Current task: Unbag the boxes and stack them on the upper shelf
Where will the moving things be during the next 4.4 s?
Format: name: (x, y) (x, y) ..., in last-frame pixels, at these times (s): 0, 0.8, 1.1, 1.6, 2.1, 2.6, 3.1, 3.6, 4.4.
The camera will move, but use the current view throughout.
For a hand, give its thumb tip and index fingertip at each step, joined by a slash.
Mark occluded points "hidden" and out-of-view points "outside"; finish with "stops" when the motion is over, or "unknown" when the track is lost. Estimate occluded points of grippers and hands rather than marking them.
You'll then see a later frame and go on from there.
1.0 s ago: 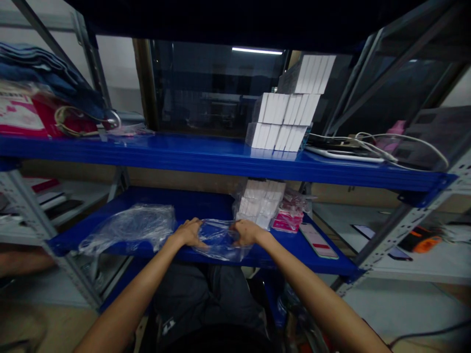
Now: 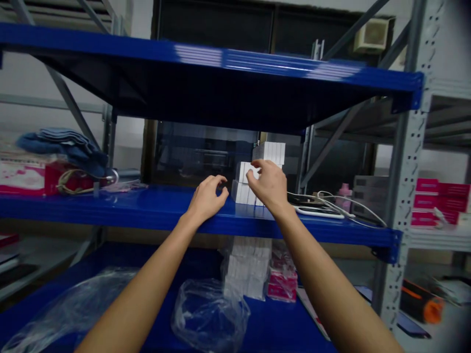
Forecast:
bundle of white boxes: (246, 173) (223, 161) (216, 261) (199, 317) (205, 306) (208, 295) (205, 308) (205, 313) (203, 315)
clear plastic bag: (210, 314) (210, 314) (210, 314) (210, 314) (210, 314) (210, 314) (200, 329) (195, 309) (194, 315)
left hand: (226, 192)/(228, 184) (213, 172)/(201, 161) (180, 265)/(179, 233) (184, 330)/(185, 288) (189, 298)/(182, 276) (192, 286)/(192, 275) (178, 295)/(180, 301) (186, 290)/(182, 283) (180, 298)/(178, 298)
right hand: (251, 171)/(250, 168) (230, 168)/(238, 149) (232, 273)/(254, 230) (220, 346)/(221, 292) (221, 308)/(226, 284) (215, 317)/(230, 284) (228, 310)/(232, 319) (230, 297)/(237, 273) (228, 304)/(230, 280)

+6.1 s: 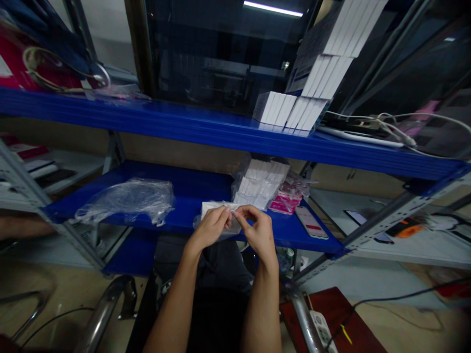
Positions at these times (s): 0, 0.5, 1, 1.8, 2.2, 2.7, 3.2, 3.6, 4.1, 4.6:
bundle of white boxes: (219, 211) (219, 218) (220, 224) (220, 228) (219, 229) (218, 228) (220, 229) (219, 230) (219, 233) (214, 224)
clear plastic bag: (227, 216) (223, 218) (223, 221) (221, 224) (220, 225) (219, 224) (221, 226) (220, 227) (219, 229) (214, 221)
left hand: (230, 207)/(232, 221) (228, 219)/(231, 220) (224, 217)/(227, 219) (219, 209)/(222, 212) (218, 209)/(222, 213) (217, 211)/(222, 214) (220, 211)/(223, 215) (223, 213)/(223, 217) (217, 210)/(215, 213) (204, 205)/(201, 209)
right hand: (234, 214)/(233, 217) (226, 209)/(230, 212) (227, 208)/(224, 209) (233, 207)/(233, 212) (224, 210)/(226, 207) (229, 206)/(228, 199) (227, 209)/(230, 207) (233, 209)/(235, 206) (242, 205)/(245, 203) (238, 212)/(238, 207)

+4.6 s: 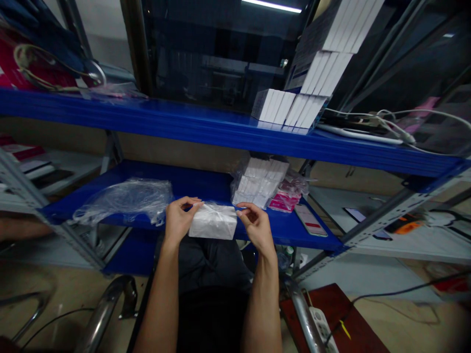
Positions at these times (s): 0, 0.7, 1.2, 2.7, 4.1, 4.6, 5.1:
bundle of white boxes: (213, 223) (212, 215) (219, 190) (223, 180) stops
clear plastic bag: (213, 220) (212, 213) (219, 188) (223, 178) stops
clear plastic bag: hidden hidden hidden (157, 195) (205, 201) (210, 196) (216, 190)
left hand: (204, 204)/(200, 208) (194, 202)/(188, 202) (219, 198)/(213, 193) (147, 193)/(153, 191) (187, 216)/(187, 178) (190, 212)/(185, 173) (203, 206)/(179, 171)
right hand: (238, 211)/(237, 206) (228, 228)/(235, 203) (219, 206)/(230, 196) (180, 182)/(169, 182) (234, 200)/(218, 199) (235, 201)/(229, 189) (235, 210)/(243, 175)

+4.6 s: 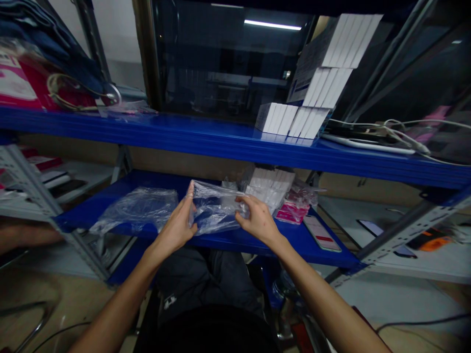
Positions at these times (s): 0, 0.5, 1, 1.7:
clear plastic bag: (215, 208) (220, 202) (220, 207) (225, 219)
left hand: (194, 224)/(190, 185) (207, 218)/(185, 183) (197, 226)/(193, 183) (187, 212)/(191, 203)
right hand: (239, 213)/(234, 201) (239, 223)/(248, 186) (250, 226)/(250, 192) (258, 213)/(258, 205)

